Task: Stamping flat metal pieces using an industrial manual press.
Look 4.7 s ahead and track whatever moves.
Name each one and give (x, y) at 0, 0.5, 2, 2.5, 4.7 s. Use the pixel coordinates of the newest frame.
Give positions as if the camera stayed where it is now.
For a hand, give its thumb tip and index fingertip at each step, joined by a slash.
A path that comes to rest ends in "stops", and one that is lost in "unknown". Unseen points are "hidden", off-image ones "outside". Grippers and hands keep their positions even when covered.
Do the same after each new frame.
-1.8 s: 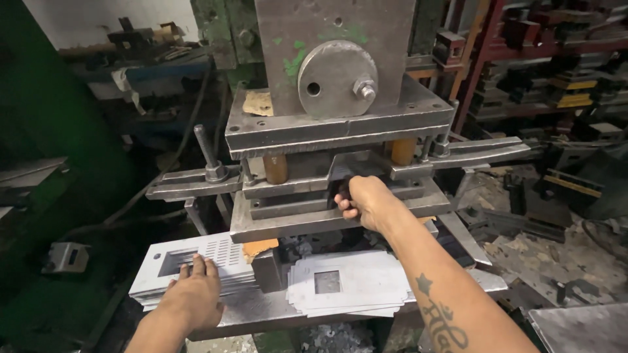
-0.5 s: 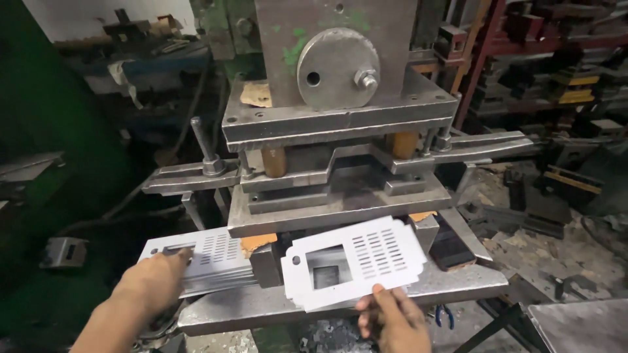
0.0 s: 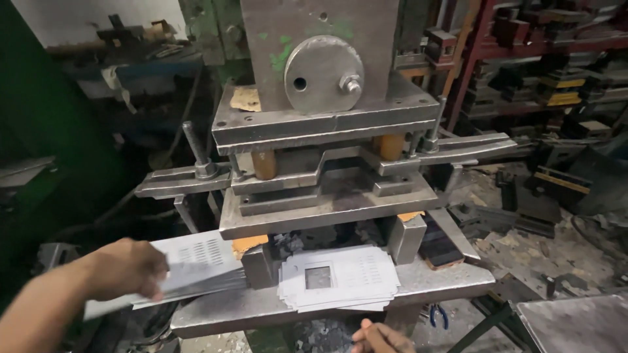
slotted metal plate: (172, 270) (281, 304) (342, 168) (341, 170) (340, 274)
slotted metal plate: hidden (187, 259) (187, 259) (187, 259) (272, 298)
left hand: (159, 301)/(161, 280) outside/(240, 342) (208, 309)/(195, 260) (209, 309)/(196, 260) outside/(244, 332)
right hand: (366, 325)/(360, 338) (311, 316)/(309, 295) (347, 186)/(339, 183) (339, 191)/(331, 190) (318, 294)/(311, 290)

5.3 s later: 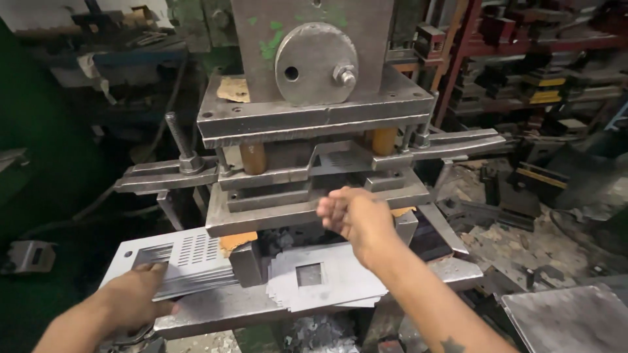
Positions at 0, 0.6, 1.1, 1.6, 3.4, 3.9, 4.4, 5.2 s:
slotted metal plate: (336, 163) (334, 160) (334, 160) (335, 161) (329, 270) stops
slotted metal plate: (172, 256) (172, 256) (172, 256) (172, 256) (261, 330) (330, 196) (335, 161) (330, 157)
left hand: (176, 303)/(160, 261) (175, 313)/(162, 267) (172, 310)/(164, 265) (171, 306)/(165, 266) outside (184, 304)/(174, 254) (182, 306)/(174, 259) (183, 309)/(171, 258)
right hand: (344, 189)/(335, 195) (337, 179)/(325, 178) (331, 183)/(322, 182) (333, 184)/(322, 183) unknown

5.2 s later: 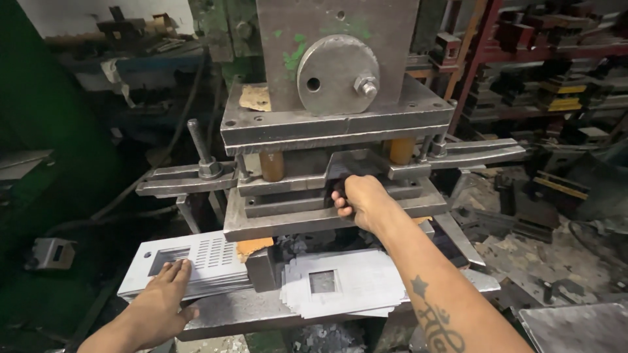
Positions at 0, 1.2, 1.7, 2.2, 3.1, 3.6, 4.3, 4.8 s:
slotted metal plate: (349, 167) (356, 267) (343, 280) stops
slotted metal plate: (187, 258) (187, 258) (156, 305) (284, 315) (348, 169) (349, 170) (354, 159) (354, 153)
left hand: (195, 313)/(184, 261) (166, 288)/(180, 263) (139, 328)/(157, 295) outside/(272, 306) (223, 314)/(208, 256) (222, 313)/(207, 256) (218, 315)/(202, 258) (209, 305)/(204, 259)
right hand: (346, 189)/(339, 189) (393, 291)/(383, 302) unknown

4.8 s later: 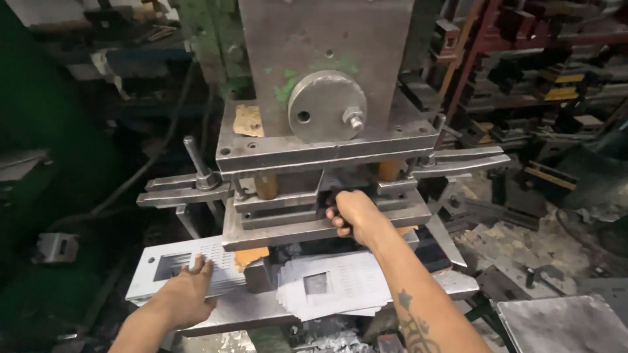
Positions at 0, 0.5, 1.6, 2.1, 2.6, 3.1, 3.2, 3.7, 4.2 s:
slotted metal plate: (341, 182) (334, 180) (338, 283) (359, 299) stops
slotted metal plate: (188, 262) (188, 262) (188, 262) (161, 286) (278, 303) (332, 221) (339, 198) (344, 181) (342, 177)
left hand: (212, 302)/(204, 259) (208, 299)/(205, 260) (181, 308)/(185, 260) (139, 325)/(151, 293) outside/(260, 314) (217, 326)/(204, 265) (216, 320)/(206, 264) (215, 319)/(205, 264) (216, 315)/(206, 262)
right hand: (335, 203)/(331, 207) (336, 201)/(331, 206) (374, 293)/(365, 301) unknown

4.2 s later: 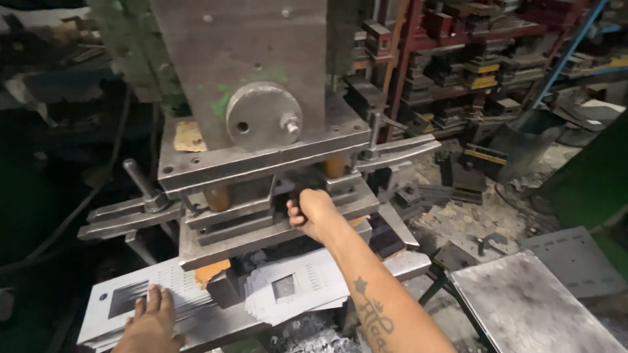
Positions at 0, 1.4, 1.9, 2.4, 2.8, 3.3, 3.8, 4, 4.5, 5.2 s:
slotted metal plate: (292, 182) (286, 190) (248, 241) (259, 318) stops
slotted metal plate: (147, 294) (147, 294) (147, 294) (147, 294) (148, 299) (131, 311) (98, 328) (235, 274) (299, 193) (299, 186)
left hand: (183, 342)/(165, 290) (185, 342)/(162, 290) (182, 344)/(160, 294) (183, 322)/(156, 296) (89, 337)/(75, 350) outside outside (145, 316)/(170, 313) (231, 243)/(245, 241) (191, 338)/(169, 289)
right hand: (301, 205)/(296, 198) (290, 204)/(283, 206) (304, 231)/(303, 240) (332, 311)/(327, 328) (360, 347)/(356, 348) (354, 349)/(352, 352) (332, 351)/outside (288, 337)/(277, 332) (288, 205)/(280, 210) (302, 204)/(295, 201)

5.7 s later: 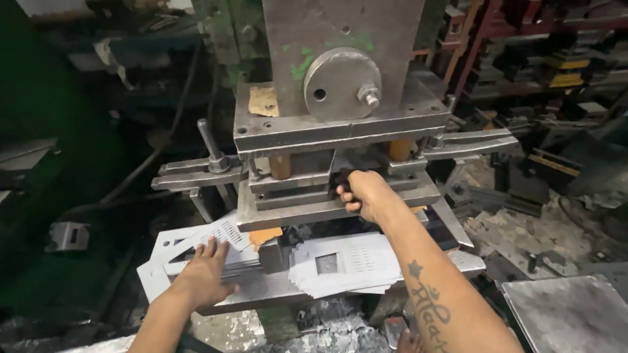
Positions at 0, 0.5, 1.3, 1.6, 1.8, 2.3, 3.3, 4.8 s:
slotted metal plate: (353, 163) (350, 163) (339, 185) (350, 264) (342, 263) stops
slotted metal plate: (203, 245) (203, 245) (203, 245) (188, 260) (167, 268) (325, 257) (345, 182) (351, 170)
left hand: (235, 290)/(221, 241) (230, 287)/(222, 240) (215, 281)/(220, 245) (186, 283)/(203, 255) (167, 294)/(194, 254) (288, 308)/(291, 251) (223, 293)/(216, 247) (221, 286)/(218, 246)
right hand: (347, 182)/(342, 181) (345, 180)/(340, 181) (358, 194)/(354, 197) (375, 283)/(369, 291) (361, 297)/(355, 313) (358, 262)/(351, 257) (353, 190)/(350, 192) (348, 175)/(342, 173)

